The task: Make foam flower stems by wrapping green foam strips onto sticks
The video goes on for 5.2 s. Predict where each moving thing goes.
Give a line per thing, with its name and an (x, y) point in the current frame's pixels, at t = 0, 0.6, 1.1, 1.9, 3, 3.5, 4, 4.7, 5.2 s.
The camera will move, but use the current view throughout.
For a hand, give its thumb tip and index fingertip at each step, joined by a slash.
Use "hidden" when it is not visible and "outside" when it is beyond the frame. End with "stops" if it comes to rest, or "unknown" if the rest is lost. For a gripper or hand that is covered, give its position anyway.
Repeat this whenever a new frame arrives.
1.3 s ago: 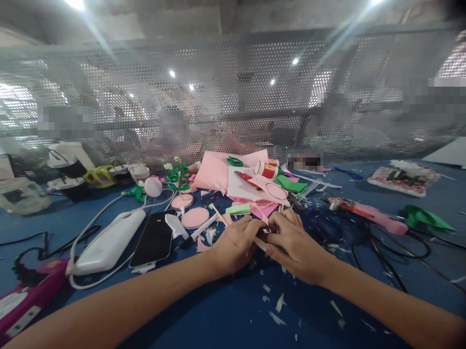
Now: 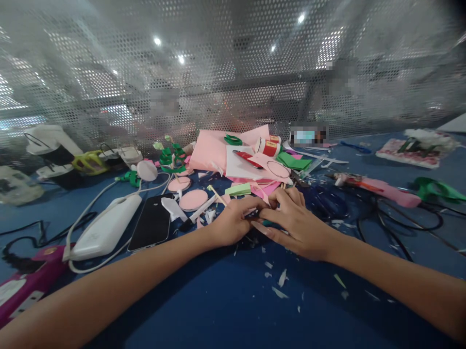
green foam strip: hidden hidden (260, 214) (261, 210) (260, 209) (256, 206) stops
left hand: (260, 222)/(267, 219) (254, 218)/(269, 216) (260, 219)/(270, 212) (262, 217)/(271, 203) (261, 213)/(267, 201) (258, 208)/(263, 201) (260, 208)/(265, 203) (258, 209)/(266, 199) (254, 207)/(262, 204)
right hand: (262, 231)/(255, 221) (263, 224)/(259, 220) (265, 218)/(258, 219) (264, 214)/(256, 217) unknown

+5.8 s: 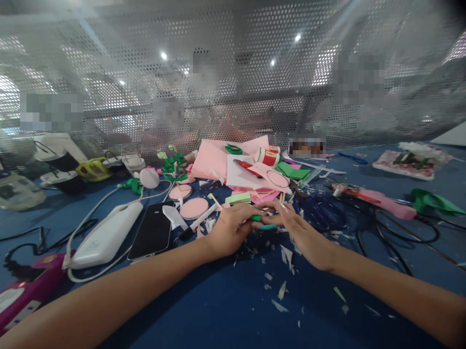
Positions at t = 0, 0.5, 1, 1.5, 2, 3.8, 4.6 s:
left hand: (258, 220)/(266, 218) (263, 220)/(270, 216) (267, 221)/(272, 210) (261, 224)/(272, 215) (264, 221)/(268, 216) (263, 223)/(271, 213) (262, 216)/(267, 212)
right hand: (280, 210)/(253, 213) (279, 229)/(257, 230) (275, 235)/(258, 219) unknown

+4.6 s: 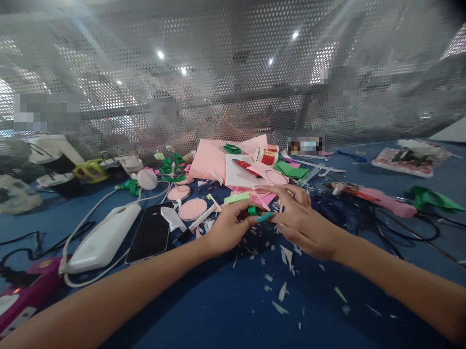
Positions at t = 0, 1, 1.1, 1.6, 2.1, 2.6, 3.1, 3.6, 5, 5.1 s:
green foam strip: (253, 210) (256, 215) (258, 216) (258, 220) (252, 211) (251, 206) (254, 212) (253, 211) (253, 211) (256, 213)
left hand: (261, 217)/(266, 213) (259, 221)/(265, 216) (263, 223)/(267, 212) (252, 220)/(262, 215) (258, 216)/(262, 216) (261, 210)/(264, 213) (265, 219)/(263, 217) (269, 217)/(269, 210) (250, 203)/(265, 203) (259, 211)/(266, 203)
right hand: (280, 232)/(255, 223) (295, 190)/(254, 215) (293, 185)/(257, 215) (288, 186)/(258, 222) (287, 215)/(256, 215) (278, 229)/(255, 216) (271, 234)/(257, 220) (269, 234)/(259, 219) (270, 226)/(256, 216) (270, 227)/(256, 219)

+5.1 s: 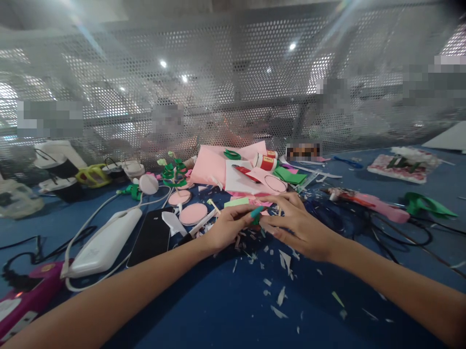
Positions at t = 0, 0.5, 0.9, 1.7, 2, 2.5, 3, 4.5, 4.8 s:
green foam strip: (255, 218) (251, 215) (252, 218) (256, 222) (254, 224) (258, 226) (255, 223) (261, 199) (266, 194)
left hand: (258, 216)/(265, 209) (260, 221)/(265, 214) (260, 223)/(266, 216) (260, 228)/(265, 214) (250, 223)/(266, 216) (263, 235)/(269, 219) (260, 228)/(264, 218) (244, 201)/(246, 216) (241, 198)/(243, 215)
right hand: (268, 231)/(255, 224) (272, 220)/(267, 239) (277, 214)/(256, 206) (285, 189)/(261, 224) (281, 194)/(256, 227) (261, 233)/(254, 229) (263, 223)/(258, 222) (289, 188)/(287, 192) (297, 181)/(296, 186)

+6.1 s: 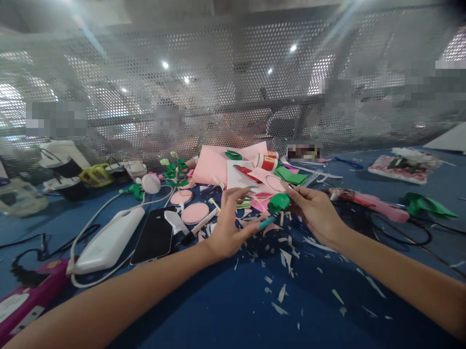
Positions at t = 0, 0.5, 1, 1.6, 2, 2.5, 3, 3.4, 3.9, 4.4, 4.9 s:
green foam strip: (279, 203) (263, 218) (256, 205) (256, 206) (258, 210) (262, 208) (262, 206) (263, 207) (262, 223) (262, 230) (262, 243)
left hand: (260, 223)/(251, 191) (267, 228)/(265, 203) (257, 215)/(254, 198) (259, 217)/(256, 198) (262, 222)/(261, 201) (262, 222)/(261, 200) (260, 219)/(258, 197) (258, 212)/(261, 200) (268, 231)/(267, 207) (264, 220)/(267, 210) (268, 232)/(271, 216)
right hand: (286, 189)/(283, 199) (270, 207)/(273, 217) (284, 193)/(272, 202) (286, 191)/(271, 201) (270, 209)/(270, 212) (275, 206)/(281, 206) (274, 207)/(276, 205) (272, 214)/(273, 212) (273, 219)/(267, 228) (269, 236)/(279, 232) (263, 236)/(274, 237)

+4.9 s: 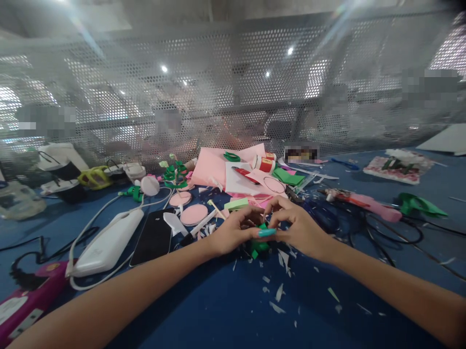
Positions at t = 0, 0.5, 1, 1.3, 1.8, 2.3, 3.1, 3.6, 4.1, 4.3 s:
green foam strip: (259, 243) (258, 241) (260, 222) (257, 216) (259, 208) (261, 215) (256, 215) (263, 208) (258, 216) (259, 218)
left hand: (266, 232)/(268, 217) (263, 232)/(264, 209) (265, 236)/(262, 202) (266, 235)/(261, 202) (261, 222)/(262, 206) (256, 226)/(269, 204) (258, 225)/(263, 201) (255, 217)/(260, 201) (257, 222)/(258, 196) (260, 229)/(262, 199)
right hand: (260, 236)/(271, 237) (265, 227)/(270, 227) (269, 215)/(271, 217) (270, 207)/(268, 211) (276, 196)/(274, 203) (267, 205)/(272, 217) (266, 207)/(267, 215) (274, 201)/(278, 206) (270, 203)/(274, 211) (270, 204)/(274, 212)

